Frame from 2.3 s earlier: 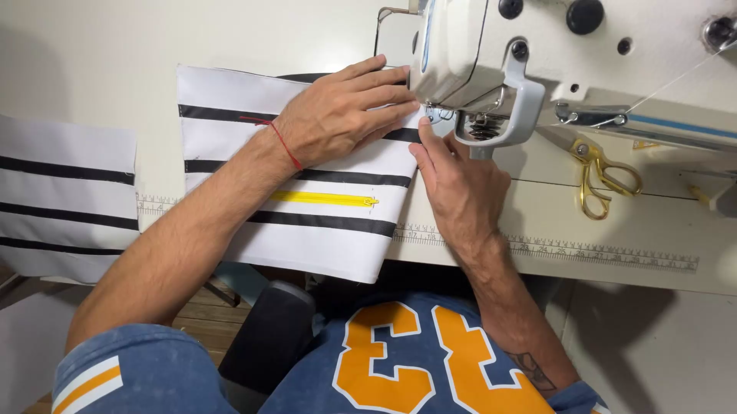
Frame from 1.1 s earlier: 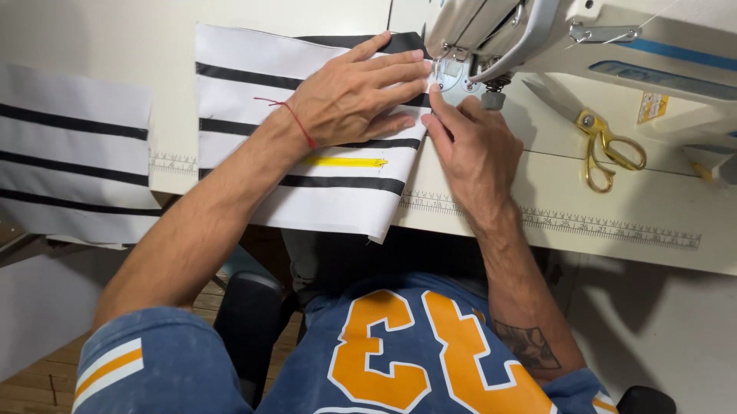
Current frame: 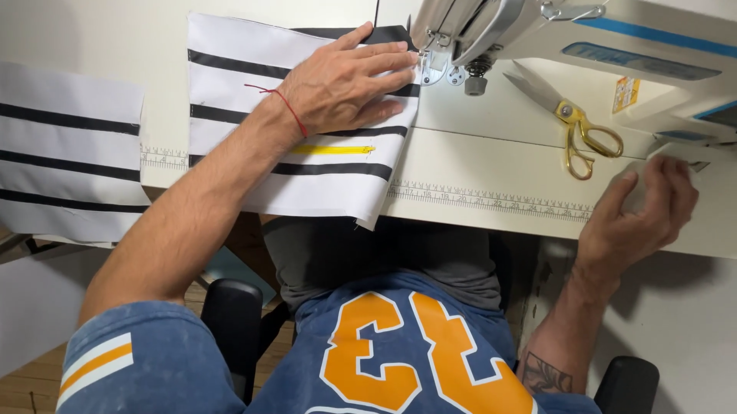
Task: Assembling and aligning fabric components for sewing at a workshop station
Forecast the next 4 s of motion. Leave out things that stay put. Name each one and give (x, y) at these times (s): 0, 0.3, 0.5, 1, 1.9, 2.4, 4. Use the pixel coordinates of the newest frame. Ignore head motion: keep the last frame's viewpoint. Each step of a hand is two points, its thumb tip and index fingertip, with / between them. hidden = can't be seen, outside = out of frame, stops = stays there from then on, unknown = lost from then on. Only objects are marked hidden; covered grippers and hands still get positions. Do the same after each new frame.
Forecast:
white striped fabric pouch with yellow zipper: (299, 121) (298, 121) (299, 120) (300, 113) (305, 108) (303, 105) (428, 74)
left hand: (402, 107)/(408, 78) (400, 107)/(407, 80) (400, 106)/(410, 76) (401, 102)/(417, 67) (390, 219)/(336, 204) (366, 202)/(343, 165) (389, 57)/(403, 57)
right hand: (639, 175)/(655, 156) (637, 168)/(702, 153) (616, 168)/(667, 150) (429, 172)/(436, 147) (397, 153)/(417, 112) (389, 168)/(409, 119) (443, 90)/(453, 71)

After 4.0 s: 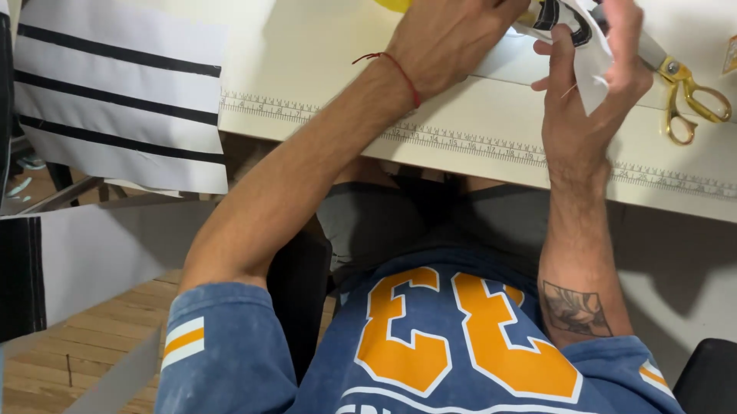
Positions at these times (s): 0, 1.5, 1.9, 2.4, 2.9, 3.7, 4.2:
white striped fabric pouch with yellow zipper: (541, 14) (382, 40) (400, 47) (410, 43) (406, 53) (394, 59) (398, 48)
left hand: (487, 4)/(504, 3) (314, 150)/(310, 165) (444, 199)/(521, 84) (470, 167)/(495, 86) (512, 120)/(526, 63) (491, 98)/(509, 67) (494, 113)/(516, 55)
right hand: (566, 23)/outside (495, 114)/(495, 108) (484, 142)/(498, 140) (531, 108)/(532, 90) (518, 78)/(520, 106) (507, 120)/(502, 98) (506, 120)/(503, 90)

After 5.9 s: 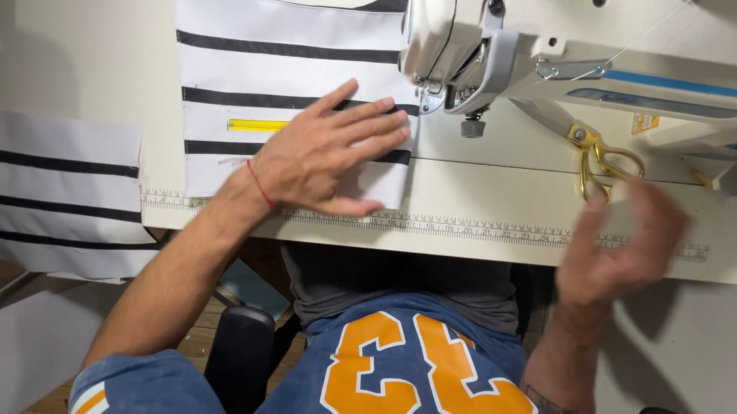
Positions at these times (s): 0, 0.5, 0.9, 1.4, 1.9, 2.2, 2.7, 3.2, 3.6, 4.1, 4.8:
white striped fabric pouch with yellow zipper: (297, 101) (288, 84) (318, 78) (279, 83) (285, 103) (297, 114) (289, 115) (269, 93) (256, 97) stops
left hand: (381, 210)/(410, 133) (359, 108)/(349, 104) unknown
right hand: (599, 198)/(624, 185) (406, 155)/(418, 122) (466, 138)/(451, 129) (457, 143)/(439, 134) (458, 147)/(442, 136) (462, 147)/(443, 135) (376, 206)/(360, 184) (323, 129)/(337, 125) (320, 125)/(325, 133) (324, 115)/(324, 120) (317, 102)/(326, 111)

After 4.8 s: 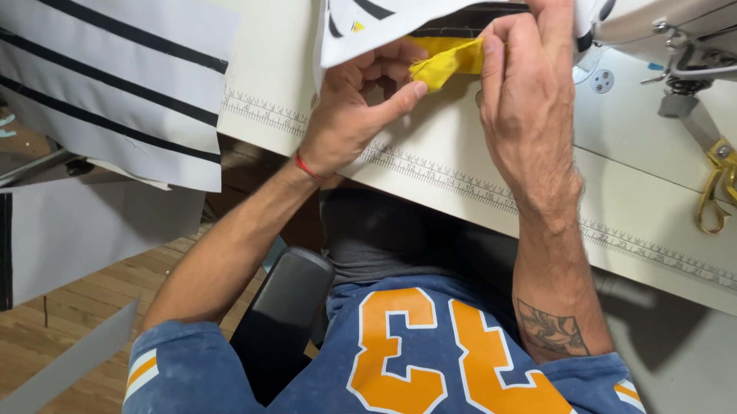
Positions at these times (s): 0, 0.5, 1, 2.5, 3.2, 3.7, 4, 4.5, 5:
white striped fabric pouch with yellow zipper: (420, 14) (419, 18) (424, 17) (451, 26) (453, 34) (455, 31) (462, 33) (450, 32) (443, 33)
left hand: (425, 90)/(423, 62) (418, 91)/(419, 47) (395, 86)/(391, 56) (501, 159)/(546, 113) (522, 168)/(516, 154) (518, 186)/(513, 159) (513, 199)/(546, 138) (510, 154)/(539, 142) (516, 160)/(534, 131)
right hand: (496, 32)/(491, 49) (498, 36)/(489, 50) (536, 79)/(496, 42) (548, 165)/(571, 148) (535, 164)/(536, 158) (530, 178)/(526, 173) (527, 184)/(529, 176) (549, 165)/(542, 161) (529, 185)/(529, 171)

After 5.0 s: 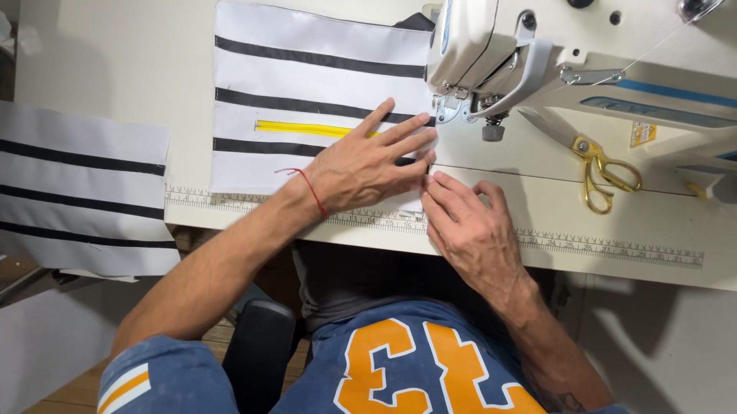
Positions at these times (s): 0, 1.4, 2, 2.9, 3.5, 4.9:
white striped fabric pouch with yellow zipper: (324, 108) (327, 71) (327, 57) (327, 40) (327, 29) (325, 12)
left hand: (418, 190)/(428, 163) (413, 176)/(432, 127) (410, 155)/(429, 129) (414, 129)/(423, 115) (426, 120)/(415, 109) (426, 98)/(423, 82)
right hand: (425, 209)/(421, 198) (440, 182)/(430, 155) (439, 172)/(430, 144) (442, 162)/(435, 136) (443, 163)/(433, 136) (500, 170)/(504, 147)

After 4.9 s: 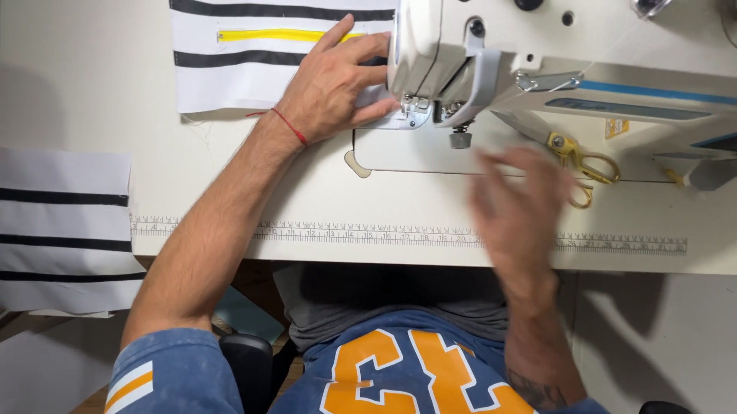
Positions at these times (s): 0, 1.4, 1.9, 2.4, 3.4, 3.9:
white striped fabric pouch with yellow zipper: (286, 21) (281, 10) (281, 0) (228, 95) (172, 90) hidden
gold-handled scissors: (564, 147) (564, 147) (561, 155) (417, 233) (383, 152) (508, 200)
left hand: (400, 102)/(395, 86) (393, 99)/(393, 80) (389, 102)/(381, 77) (354, 95)/(352, 89) (294, 46)/(293, 55) unknown
right hand: (480, 172)/(483, 149) (637, 208)/(664, 182) (572, 197)/(580, 156) (439, 268)/(415, 260) (387, 183)/(384, 179) (517, 237)/(514, 191)

